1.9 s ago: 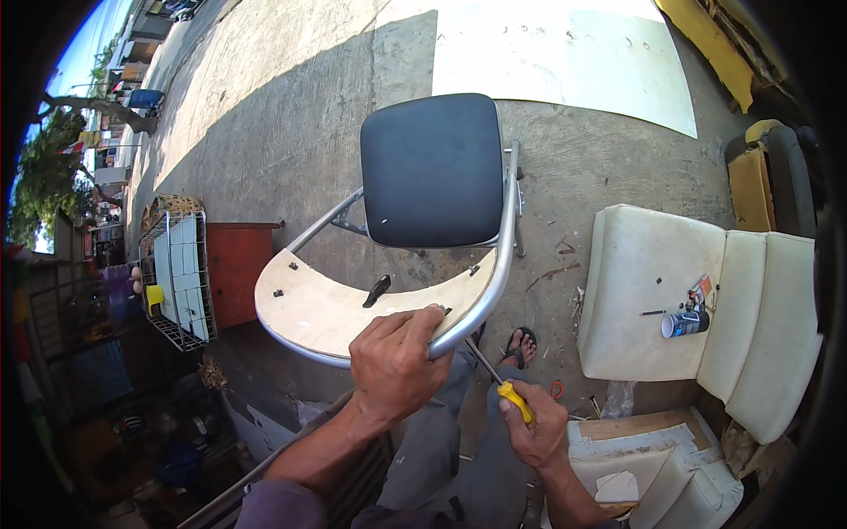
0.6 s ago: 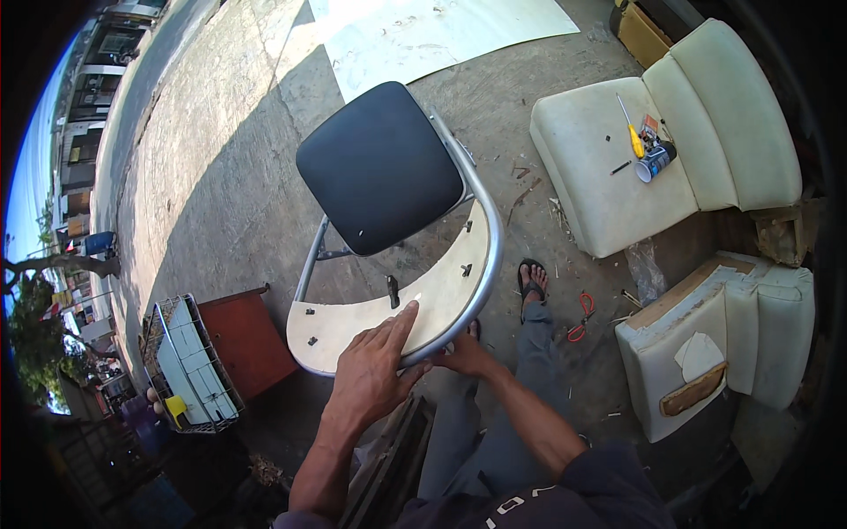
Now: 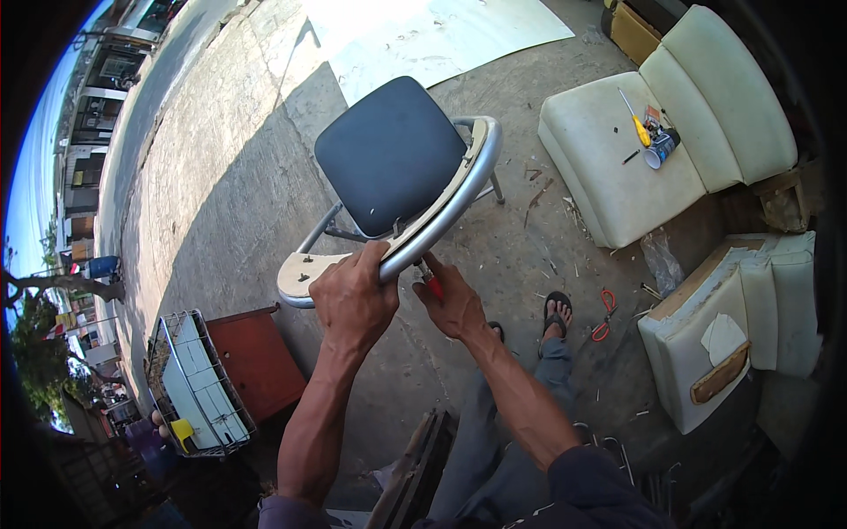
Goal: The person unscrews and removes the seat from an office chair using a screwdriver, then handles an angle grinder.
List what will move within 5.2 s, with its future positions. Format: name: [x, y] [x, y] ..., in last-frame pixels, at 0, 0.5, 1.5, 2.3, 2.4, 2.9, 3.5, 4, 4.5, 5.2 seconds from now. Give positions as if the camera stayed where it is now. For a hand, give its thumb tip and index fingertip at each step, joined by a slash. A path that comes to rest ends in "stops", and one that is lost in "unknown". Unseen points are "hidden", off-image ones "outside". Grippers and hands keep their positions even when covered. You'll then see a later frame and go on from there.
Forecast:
metal folding chair with black seat: [394, 192] [389, 176] [380, 175] [397, 186] [412, 199] [472, 242] [565, 279] [646, 290] [706, 370] [710, 366]
red-handled pliers: [430, 280] [412, 254] [428, 264] [642, 305] [645, 308] [657, 283] [657, 283] hidden hidden hidden
left hand: [388, 270]/[383, 253] [379, 247]/[374, 233] [384, 250]/[380, 233] [417, 287]/[415, 259] [436, 318]/[438, 287] [538, 353]/[531, 300] [630, 303]/[624, 255] [677, 317]/[676, 288] [725, 386]/[728, 370] [724, 380]/[727, 361]
right hand: [419, 287]/[426, 245] [405, 262]/[412, 249] [413, 273]/[428, 268] [634, 313]/[639, 310] [635, 318]/[645, 313] [544, 416]/[541, 406] [606, 457]/[605, 453] [641, 489]/[638, 484] [666, 502]/[665, 496] [720, 501]/[717, 499]

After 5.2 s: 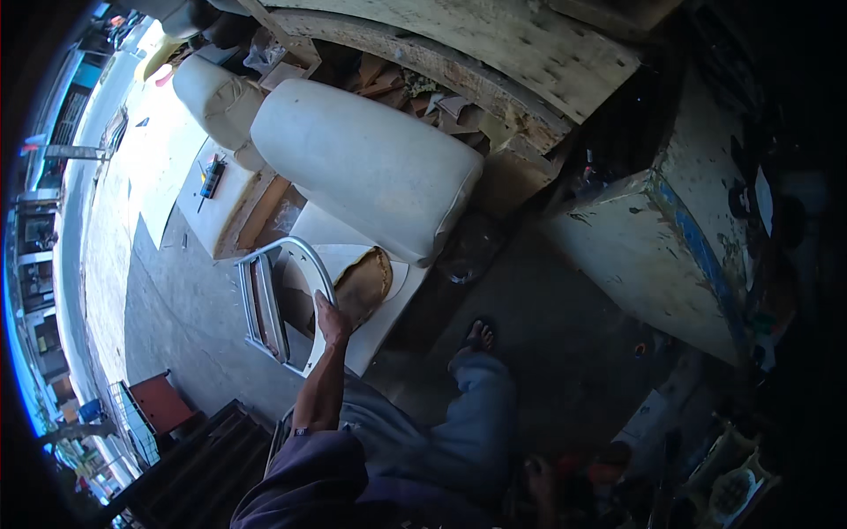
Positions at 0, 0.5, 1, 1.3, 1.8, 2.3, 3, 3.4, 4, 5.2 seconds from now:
metal folding chair with black seat: [281, 307] [301, 310] stops
green angle grinder: hidden hidden hidden hidden hidden [454, 296] [347, 298] [391, 291] [399, 290] [402, 297]
left hand: [337, 310]/[317, 291] [394, 321]/[374, 304] [416, 352]/[416, 345] [379, 332]/[374, 323] [386, 355]/[380, 346] [470, 338]/[464, 306] [392, 345]/[364, 319] [386, 334]/[366, 316] [404, 339]/[401, 322] [413, 337]/[404, 301]
right hand: [527, 464]/[530, 459] [586, 396]/[583, 393] [633, 342]/[639, 341] [633, 306]/[643, 299] [593, 347]/[601, 329] [452, 315]/[457, 290] [350, 320]/[346, 296] [386, 303]/[386, 277] [391, 293]/[390, 282] [517, 330]/[532, 332]

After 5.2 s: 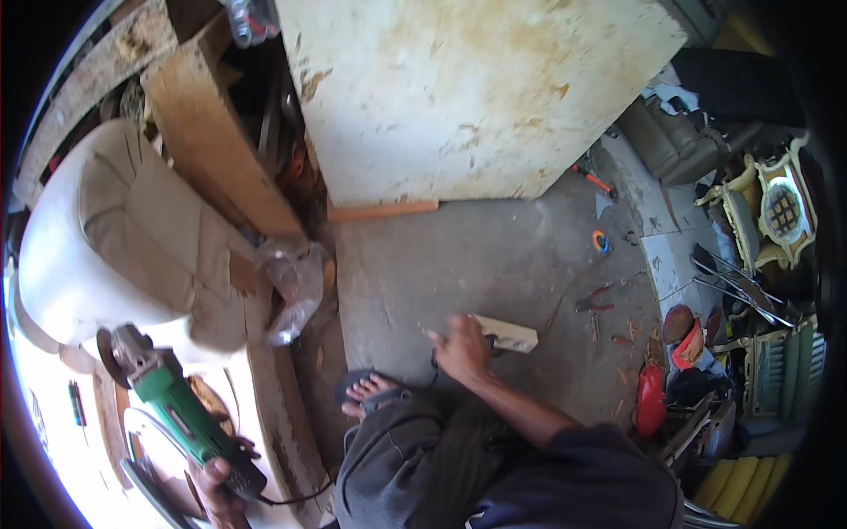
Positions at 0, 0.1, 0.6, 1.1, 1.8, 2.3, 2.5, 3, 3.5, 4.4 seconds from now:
green angle grinder: [175, 407] [177, 407] [146, 401] [178, 386] [258, 297] [275, 288] [278, 285] [292, 281] [365, 301] [368, 278]
white power strip: [500, 335] [496, 333] [477, 304] stops
left hand: [220, 463]/[208, 415] [217, 459]/[209, 415] [206, 450]/[204, 428] [236, 442]/[203, 399] [315, 415]/[260, 360] [320, 412]/[274, 345] [325, 411]/[280, 347] [315, 382]/[312, 378] [396, 353]/[388, 361] [384, 349]/[365, 336]
right hand: [432, 334]/[454, 320] [471, 344]/[494, 340] [476, 310]/[478, 308] [438, 304]/[442, 284] [284, 270]/[243, 286] [291, 266]/[255, 277] [299, 264]/[261, 275] [308, 251]/[282, 253] [371, 281]/[344, 294] [383, 265]/[357, 275]

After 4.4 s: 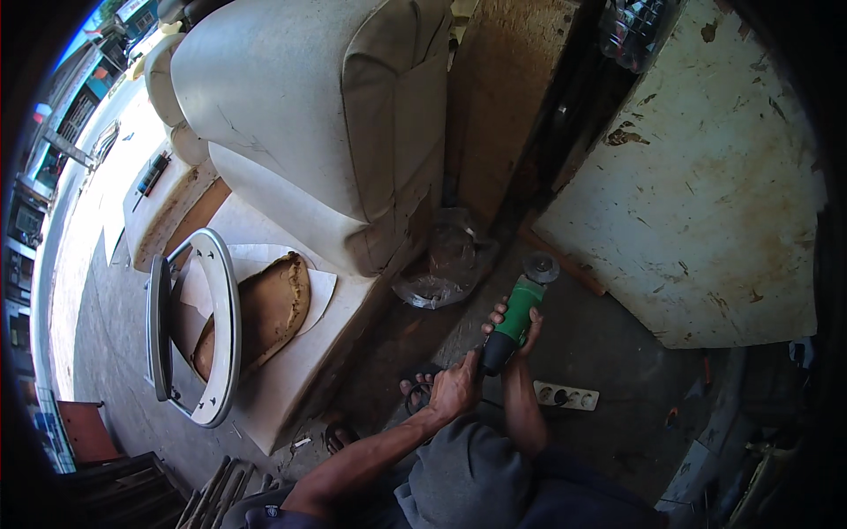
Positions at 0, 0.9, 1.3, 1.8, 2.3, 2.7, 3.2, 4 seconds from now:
green angle grinder: [519, 311] [514, 295] [507, 310] [499, 314] [504, 315] [503, 304] [504, 298] [511, 306]
white power strip: [565, 397] [565, 397] [565, 397] [565, 397] [565, 397] [565, 397] [565, 397] [585, 376]
left hand: [482, 374]/[477, 352] [461, 378]/[456, 385] [443, 385]/[440, 396] [471, 395]/[457, 385] [477, 379]/[465, 345] [472, 378]/[462, 344] [496, 374]/[487, 329] [489, 385]/[489, 327]
right hand: [536, 311]/[510, 300] [535, 291]/[512, 279] [527, 301]/[505, 293] [522, 305]/[496, 298] [525, 303]/[499, 297] [519, 296]/[494, 290] [522, 346]/[527, 313] [571, 397]/[595, 387]

